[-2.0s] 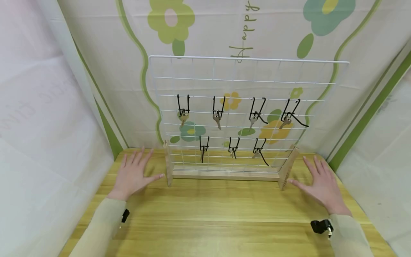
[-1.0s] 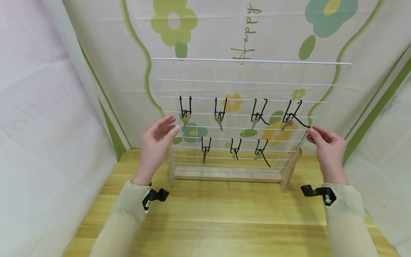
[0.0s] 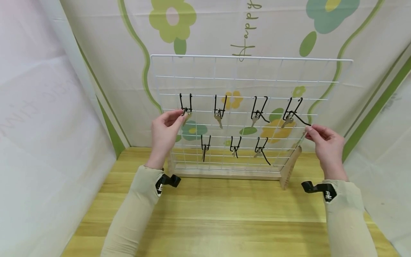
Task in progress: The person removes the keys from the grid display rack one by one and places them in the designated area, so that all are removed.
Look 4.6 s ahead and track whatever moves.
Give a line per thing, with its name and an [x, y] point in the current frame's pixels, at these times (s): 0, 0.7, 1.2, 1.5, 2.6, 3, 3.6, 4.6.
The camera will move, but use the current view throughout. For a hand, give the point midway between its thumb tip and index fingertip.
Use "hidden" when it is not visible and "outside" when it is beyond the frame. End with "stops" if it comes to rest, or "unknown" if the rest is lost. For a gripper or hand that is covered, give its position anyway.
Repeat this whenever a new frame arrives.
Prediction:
silver key: [186, 116] [190, 118] [186, 120] [182, 121] [178, 164] [177, 189] [178, 201] [180, 201]
left hand: [184, 113] [186, 112] [183, 113] [179, 113] [174, 159] [174, 184] [177, 195] [175, 187]

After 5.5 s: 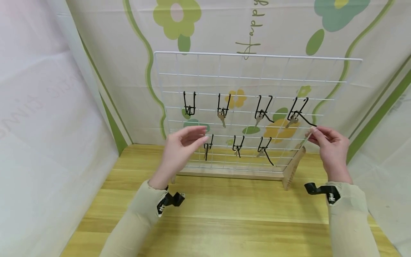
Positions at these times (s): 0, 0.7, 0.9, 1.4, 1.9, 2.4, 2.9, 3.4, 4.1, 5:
silver key: [222, 119] [222, 119] [225, 119] [226, 119] [226, 119] [223, 121] [225, 125] [225, 129] [210, 164] [199, 194]
left hand: [206, 134] [218, 112] [219, 111] [223, 112] [225, 112] [223, 114] [221, 115] [222, 119] [209, 159] [200, 189]

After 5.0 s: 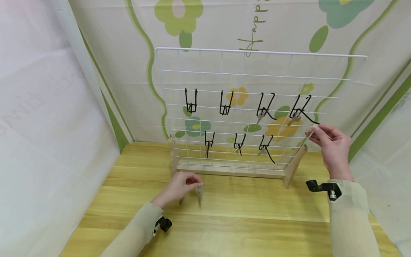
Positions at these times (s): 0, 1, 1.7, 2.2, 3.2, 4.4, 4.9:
left hand: [201, 187] [203, 193] [204, 188] [203, 164] [264, 121] [265, 115] [266, 112]

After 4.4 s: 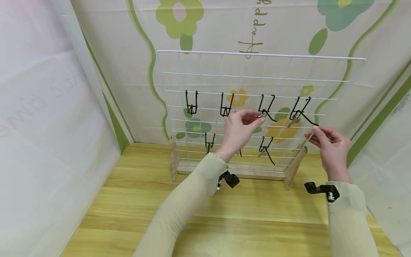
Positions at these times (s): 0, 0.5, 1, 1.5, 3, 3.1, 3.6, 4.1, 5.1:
silver key: [263, 116] [264, 119] [263, 120] [267, 127] [224, 184] [222, 187] [217, 195] stops
left hand: [265, 116] [266, 113] [264, 114] [269, 118] [225, 180] [223, 184] [217, 190] [216, 192] [216, 189]

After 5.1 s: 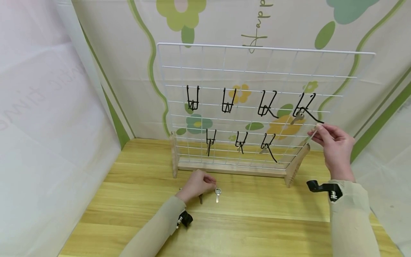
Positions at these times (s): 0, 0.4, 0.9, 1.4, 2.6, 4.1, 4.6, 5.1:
silver key: [298, 116] [298, 116] [298, 116] [298, 116] [301, 116] [307, 123] [318, 128] [331, 144]
left hand: [216, 186] [228, 179] [255, 161] [290, 137] [306, 116] [310, 116] [320, 121] [332, 138]

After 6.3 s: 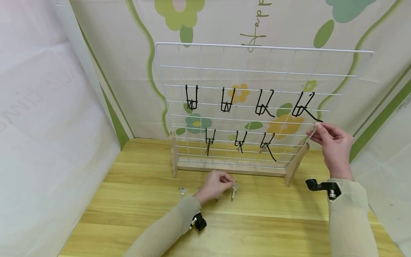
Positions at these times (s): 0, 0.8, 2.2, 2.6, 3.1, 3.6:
left hand: [235, 186] [236, 192] [220, 170] [163, 119] [171, 108] [171, 110]
right hand: [319, 125] [319, 125] [320, 125] [319, 125] [325, 130] [289, 151]

